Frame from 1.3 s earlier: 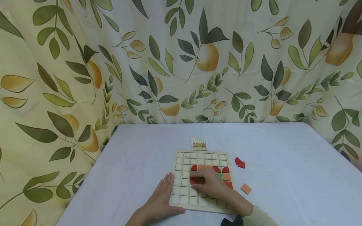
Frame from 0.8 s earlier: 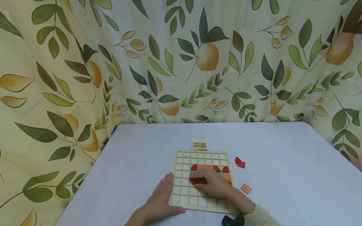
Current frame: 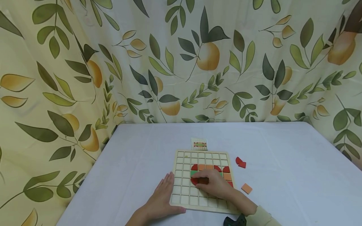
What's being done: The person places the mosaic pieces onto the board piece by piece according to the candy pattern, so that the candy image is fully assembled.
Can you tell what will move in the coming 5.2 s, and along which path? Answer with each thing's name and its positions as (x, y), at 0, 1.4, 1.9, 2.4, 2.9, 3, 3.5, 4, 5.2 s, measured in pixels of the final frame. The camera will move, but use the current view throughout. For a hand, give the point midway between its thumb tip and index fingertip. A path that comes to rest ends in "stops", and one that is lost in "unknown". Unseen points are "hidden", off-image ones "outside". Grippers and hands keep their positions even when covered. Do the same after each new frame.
right hand: (200, 182) (208, 176) (221, 172) (233, 168) (245, 164) (247, 164) (249, 165) (250, 167) (247, 166)

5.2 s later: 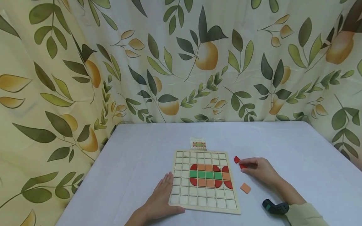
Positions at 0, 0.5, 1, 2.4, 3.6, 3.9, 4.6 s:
red quarter-circle tile: (243, 166) (238, 163) (222, 160) (189, 163) (185, 165) stops
right hand: (245, 165) (240, 162) (226, 159) (192, 163) (188, 165) stops

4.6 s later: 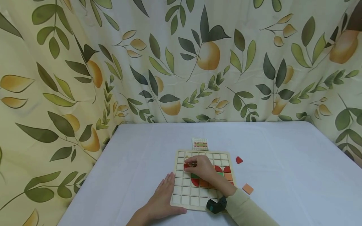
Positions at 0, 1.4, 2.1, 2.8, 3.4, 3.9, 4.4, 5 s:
orange square tile: (248, 189) hidden hidden (247, 189) (246, 189) (245, 189) (245, 188) (230, 181)
right hand: (191, 166) (223, 176) (239, 179) (249, 189) (249, 188) (250, 189) (249, 188) (234, 180)

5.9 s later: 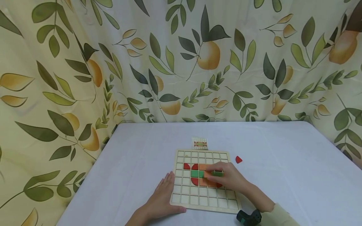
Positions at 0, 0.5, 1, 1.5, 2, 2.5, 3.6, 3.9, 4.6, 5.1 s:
orange square tile: (208, 175) (200, 172) (192, 171) (187, 172) stops
right hand: (211, 173) (204, 171) (196, 171) (191, 171) (191, 173) (191, 173) (200, 170) (208, 166) (230, 159) (241, 157)

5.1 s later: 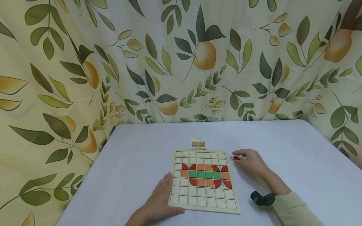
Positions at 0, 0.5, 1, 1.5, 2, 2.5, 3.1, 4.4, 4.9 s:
red quarter-circle tile: (236, 158) (237, 158) (238, 159) (238, 160) (239, 160) (239, 160) (236, 161) (216, 164) (207, 169)
right hand: (239, 157) (239, 158) (242, 159) (243, 160) (242, 159) (241, 160) (238, 160) (219, 163) (209, 169)

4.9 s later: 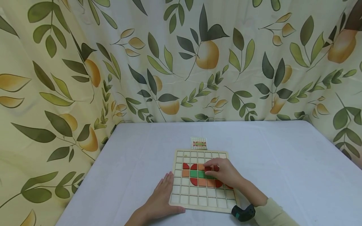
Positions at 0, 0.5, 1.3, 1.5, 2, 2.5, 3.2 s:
red quarter-circle tile: (208, 169) (197, 173) (187, 180) stops
right hand: (210, 169) (199, 174) (189, 181) (189, 181) (189, 180) (189, 180) (193, 178)

